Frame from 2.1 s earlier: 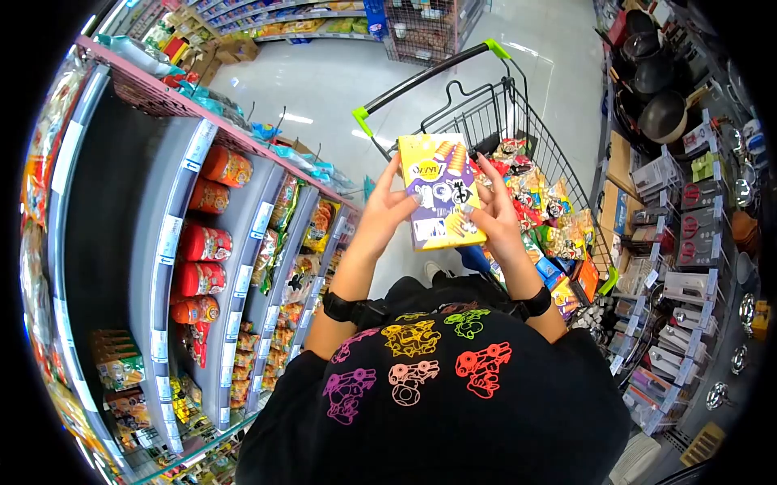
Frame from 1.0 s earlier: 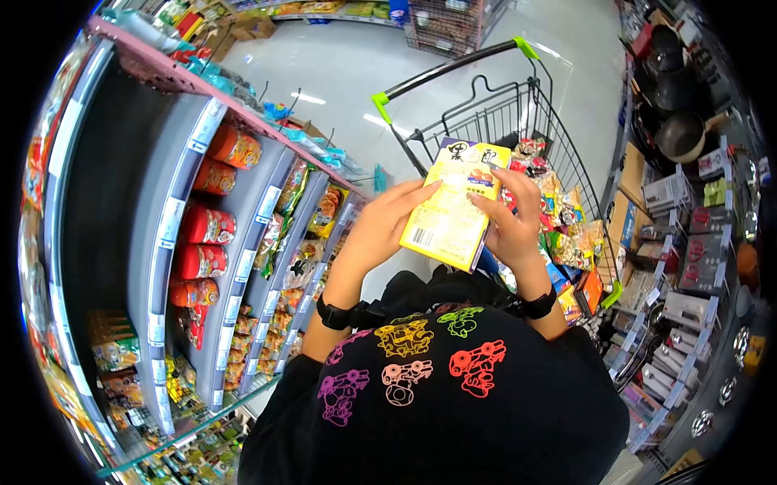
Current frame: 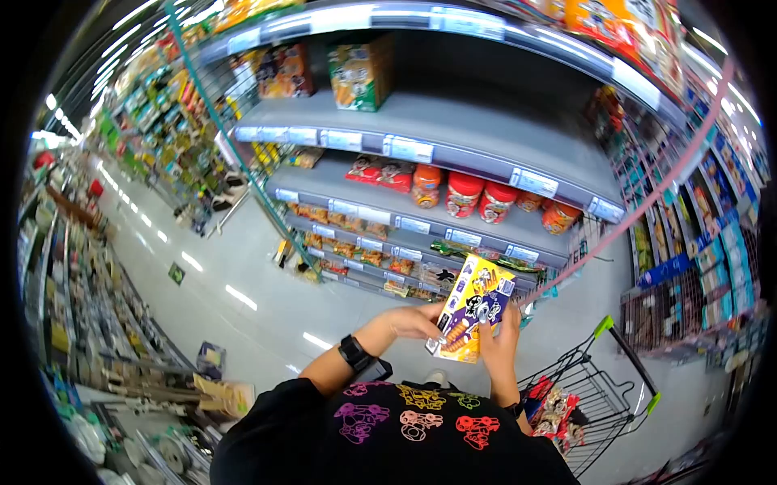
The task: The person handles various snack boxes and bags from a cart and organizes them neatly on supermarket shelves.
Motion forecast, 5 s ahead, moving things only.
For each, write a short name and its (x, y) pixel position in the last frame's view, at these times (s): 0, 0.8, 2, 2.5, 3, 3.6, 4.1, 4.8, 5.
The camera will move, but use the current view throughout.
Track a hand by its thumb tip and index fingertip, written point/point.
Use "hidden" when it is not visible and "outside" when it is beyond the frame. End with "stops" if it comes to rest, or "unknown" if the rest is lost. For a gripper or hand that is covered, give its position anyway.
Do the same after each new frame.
yellow and purple NBA snack box: (472, 308) (358, 145) (251, 69) (258, 70) stops
left hand: (442, 339)/(471, 314) (342, 169)/(328, 148) (248, 83)/(245, 80) (251, 85)/(244, 81) (259, 96)/(252, 88) (258, 100)/(258, 98) (263, 97)/(260, 96) (275, 93)/(263, 104) (275, 93)/(264, 104)
right hand: (484, 320)/(502, 297) (382, 162)/(384, 145) (263, 83)/(269, 71) (262, 97)/(276, 72) (266, 102)/(279, 76) (264, 104)/(280, 82) (266, 103)/(281, 82) (282, 69)/(291, 57) (280, 61)/(299, 43)

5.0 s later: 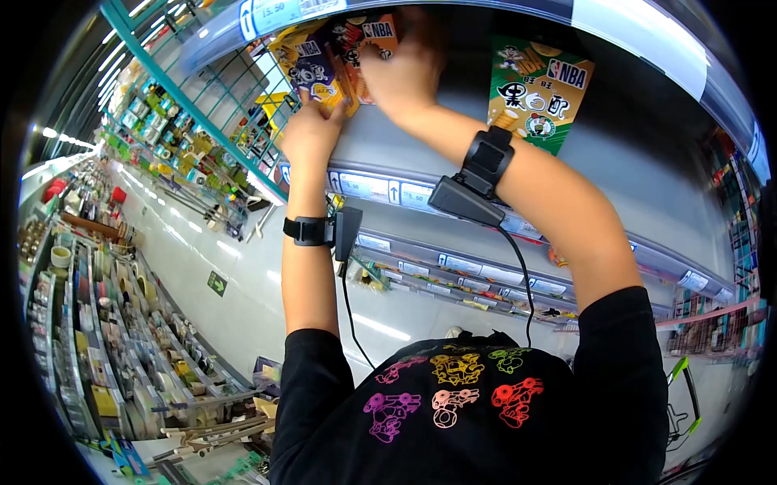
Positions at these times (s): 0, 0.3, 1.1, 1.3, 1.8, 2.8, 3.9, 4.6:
orange and brown NBA snack box: (368, 55) (368, 59) (369, 60) (370, 60) (371, 57) (382, 82) stops
left hand: (346, 104)/(326, 121) (343, 103)/(323, 122) (343, 99)/(328, 111) (341, 100)/(327, 112) (336, 95)/(323, 110) (648, 392)/(651, 392) (601, 481)/(604, 468) (583, 482)/(596, 470)
right hand: (365, 49)/(402, 13) (371, 53)/(414, 23) (386, 54)/(401, 29) (390, 49)/(404, 28) (387, 49)/(414, 16) (666, 407)/(676, 397) (590, 484)/outside outside

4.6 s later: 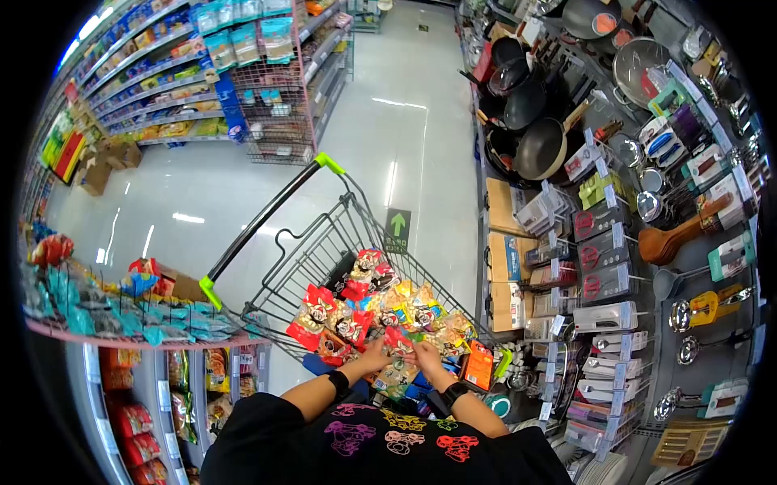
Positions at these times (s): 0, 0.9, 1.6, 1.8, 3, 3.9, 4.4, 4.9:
red and white snack bag: (398, 344) outside hidden hidden hidden hidden hidden hidden
left hand: (394, 360)/(385, 333) (305, 481)/(318, 462) outside outside outside outside outside outside
right hand: (413, 341)/(413, 348) outside outside outside outside outside outside outside

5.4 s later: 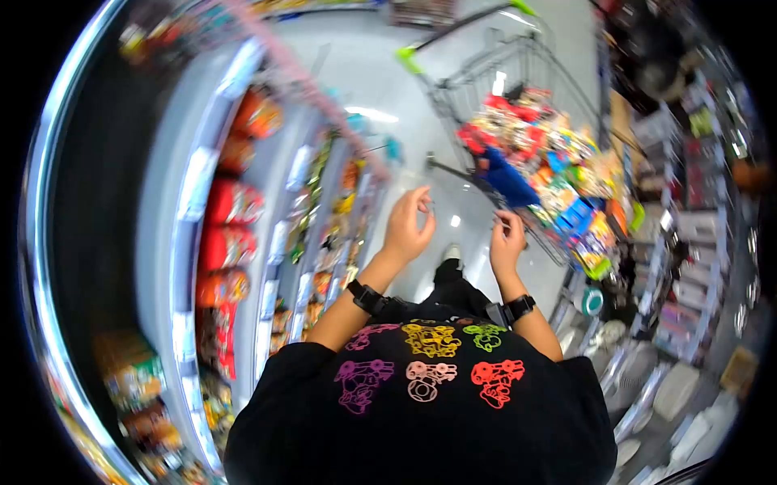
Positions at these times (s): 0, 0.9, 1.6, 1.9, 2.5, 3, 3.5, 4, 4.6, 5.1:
red and white snack bag: hidden (525, 165) (518, 178) (543, 172) (625, 191) (534, 254) (365, 341) (321, 317) (275, 347) (234, 354)
left hand: (426, 214)/(426, 187) (517, 150)/(506, 143) (513, 175)/(504, 168) (542, 165)/(537, 158) (609, 208)/(614, 189) (533, 290)/(518, 228) (374, 382)/(341, 328) (344, 353)/(335, 314) (250, 355)/(247, 348) (210, 348)/(206, 345)
right hand: (500, 223)/(497, 214) (560, 199)/(560, 200) (522, 190)/(526, 179) (537, 185)/(539, 174) (620, 205)/(631, 189) (538, 269)/(556, 241) (377, 350)/(382, 279) (320, 329)/(289, 311) (287, 352)/(259, 329) (219, 347)/(211, 336)

